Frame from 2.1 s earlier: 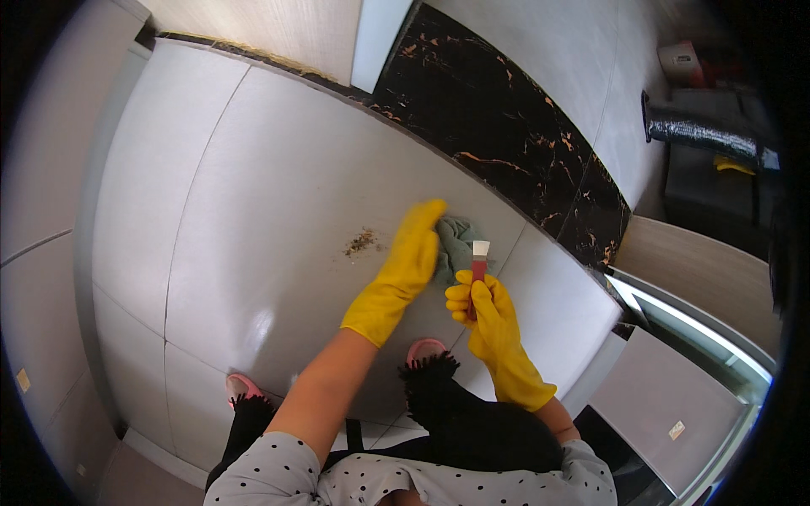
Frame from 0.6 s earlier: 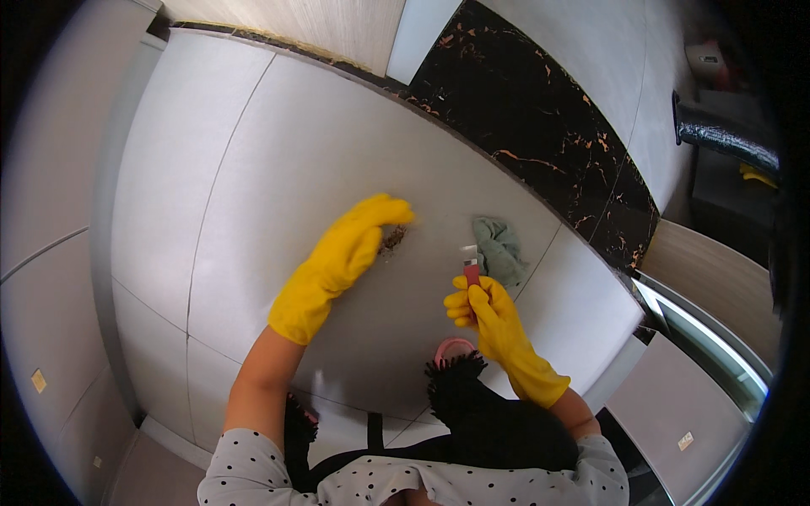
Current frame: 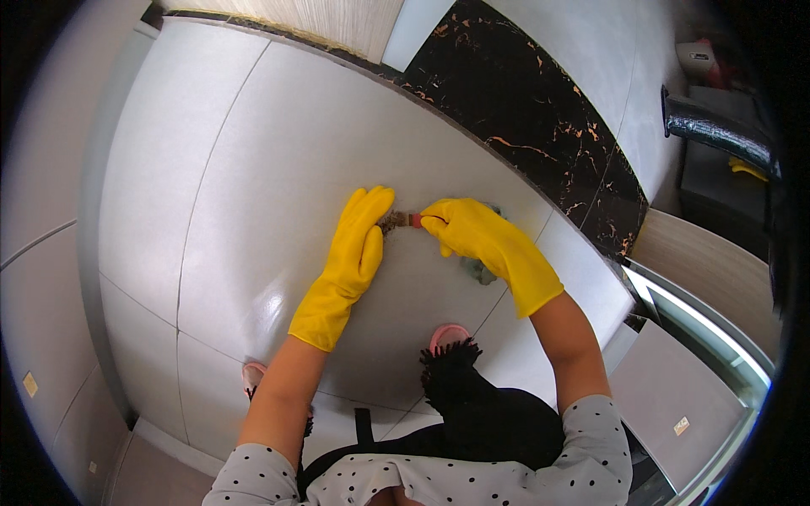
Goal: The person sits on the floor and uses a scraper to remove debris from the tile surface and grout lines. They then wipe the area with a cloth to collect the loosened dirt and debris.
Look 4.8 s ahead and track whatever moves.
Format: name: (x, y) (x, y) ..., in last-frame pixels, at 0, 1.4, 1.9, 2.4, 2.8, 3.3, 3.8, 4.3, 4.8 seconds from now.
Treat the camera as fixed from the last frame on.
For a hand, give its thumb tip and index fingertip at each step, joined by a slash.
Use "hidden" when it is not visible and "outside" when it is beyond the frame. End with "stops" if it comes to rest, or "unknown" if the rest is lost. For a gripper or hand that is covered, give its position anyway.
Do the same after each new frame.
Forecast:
small scraper with red handle: (414, 220) (420, 215) (401, 228) (387, 234) (357, 266) hidden hidden hidden hidden
left hand: (367, 224)/(377, 196) (362, 208)/(368, 181) (361, 216)/(362, 187) (360, 220)/(362, 192) (285, 274)/(301, 198) unknown
right hand: (438, 219)/(437, 218) (431, 218)/(436, 224) (413, 230)/(414, 239) (400, 235)/(393, 248) (372, 270)/(365, 284) unknown

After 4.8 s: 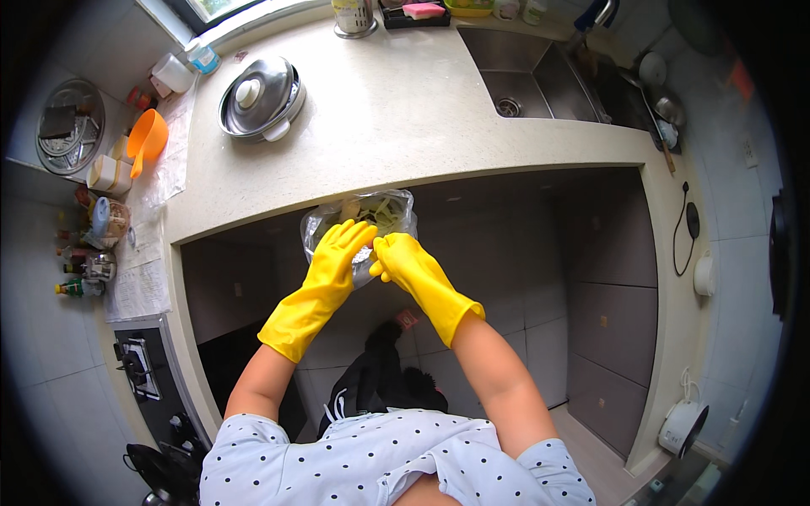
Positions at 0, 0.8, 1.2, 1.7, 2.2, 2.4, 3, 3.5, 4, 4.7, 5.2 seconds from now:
small scraper with red handle: (376, 248) (381, 251) (343, 267) (351, 264) (355, 264) (363, 261) (392, 241) (388, 239) (340, 257) (568, 391) (481, 445)
left hand: (352, 252)/(369, 229) (328, 217)/(351, 211) (294, 226)/(323, 209) (292, 224)/(310, 209) (288, 225)/(299, 210) (289, 225)/(297, 209) (319, 224)/(323, 210) (305, 212)/(321, 197) (286, 208)/(302, 187) (451, 232)/(477, 227) (515, 364)/(513, 362)
right hand: (375, 241)/(372, 255) (385, 248)/(378, 262) (355, 272)/(352, 273) (360, 270)/(357, 274) (358, 273)/(358, 276) (356, 274)/(357, 279) (391, 249)/(400, 254) (388, 253)/(393, 248) (354, 259)/(357, 265) (567, 396)/(556, 390) (481, 448)/(475, 445)

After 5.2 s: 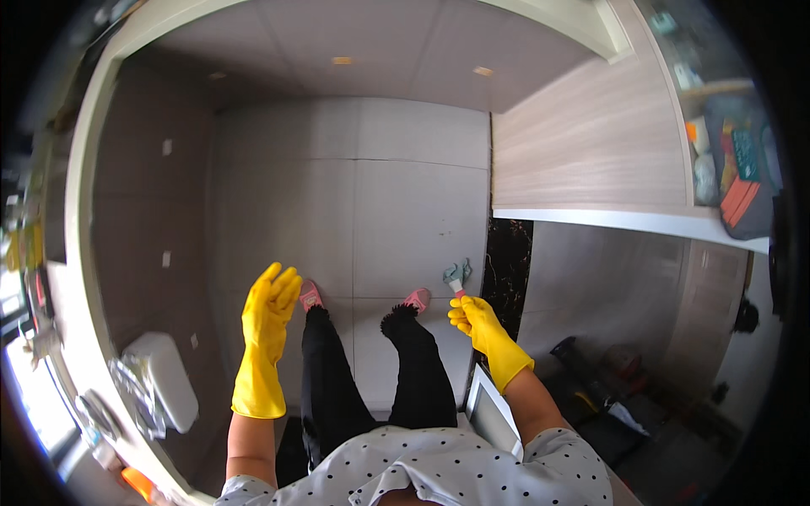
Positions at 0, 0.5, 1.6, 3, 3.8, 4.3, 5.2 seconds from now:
small scraper with red handle: (459, 292) (450, 258) (457, 258) hidden hidden (463, 247) (462, 273)
left hand: (259, 281)/(276, 267) (399, 209)/(405, 203) (474, 224)/(479, 227) (458, 225)/(463, 229) (458, 224)/(462, 228) (458, 223)/(463, 227) (461, 237)/(468, 241)
right hand: (463, 295)/(455, 300) (453, 260)/(447, 262) (458, 262)/(452, 259) (479, 257)/(480, 256) (488, 256)/(491, 257) (465, 253)/(466, 254) (463, 276)/(462, 275)

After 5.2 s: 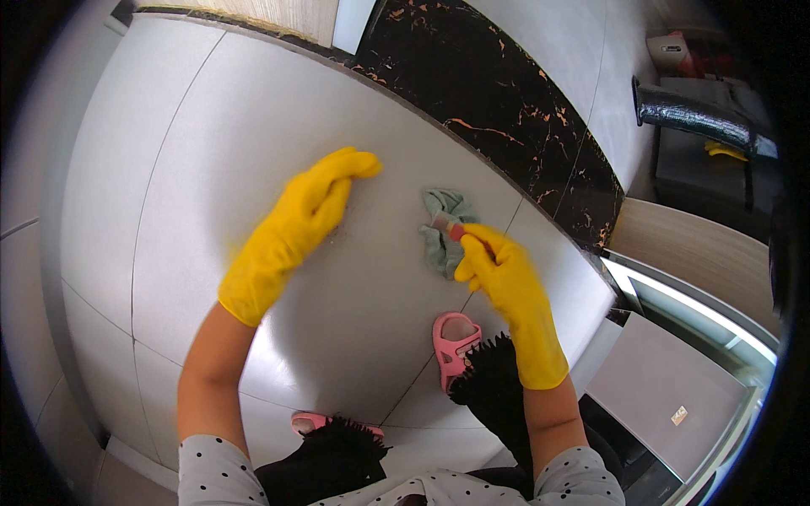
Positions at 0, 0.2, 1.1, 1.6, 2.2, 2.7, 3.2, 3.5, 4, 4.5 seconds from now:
small scraper with red handle: (457, 231) (472, 218) (449, 225) (413, 239) (388, 245) (427, 228) (421, 239) (363, 268) (358, 238) (352, 221)
small pile of brown debris: (335, 222) (335, 222) (335, 222) (335, 222) (335, 222) (335, 222) (335, 222) (335, 222) (350, 214) (347, 209)
left hand: (357, 188)/(377, 172) (422, 237)/(443, 220) (332, 150)/(352, 131) (343, 213)/(364, 201) (302, 208)/(300, 182) (347, 167)/(359, 146) (369, 211)/(389, 199) (326, 164)/(354, 148) (339, 178)/(367, 166) (343, 173)/(370, 167)
right hand: (467, 239)/(460, 232) (479, 228)/(471, 222) (461, 234)/(452, 225) (427, 251)/(418, 241) (399, 255)/(392, 247) (434, 241)/(426, 230) (427, 252)/(418, 242) (374, 274)/(365, 272) (365, 245)/(349, 249) (363, 231)/(342, 234)

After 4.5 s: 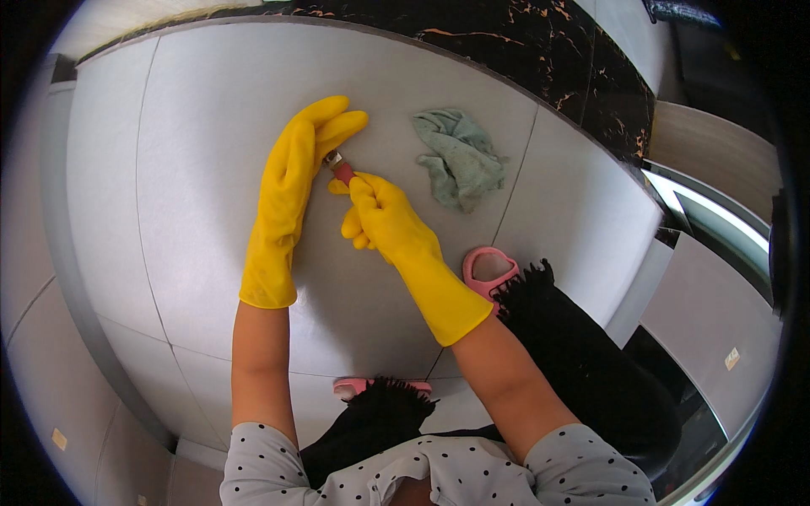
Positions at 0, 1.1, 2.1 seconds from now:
small scraper with red handle: (343, 171) hidden outside

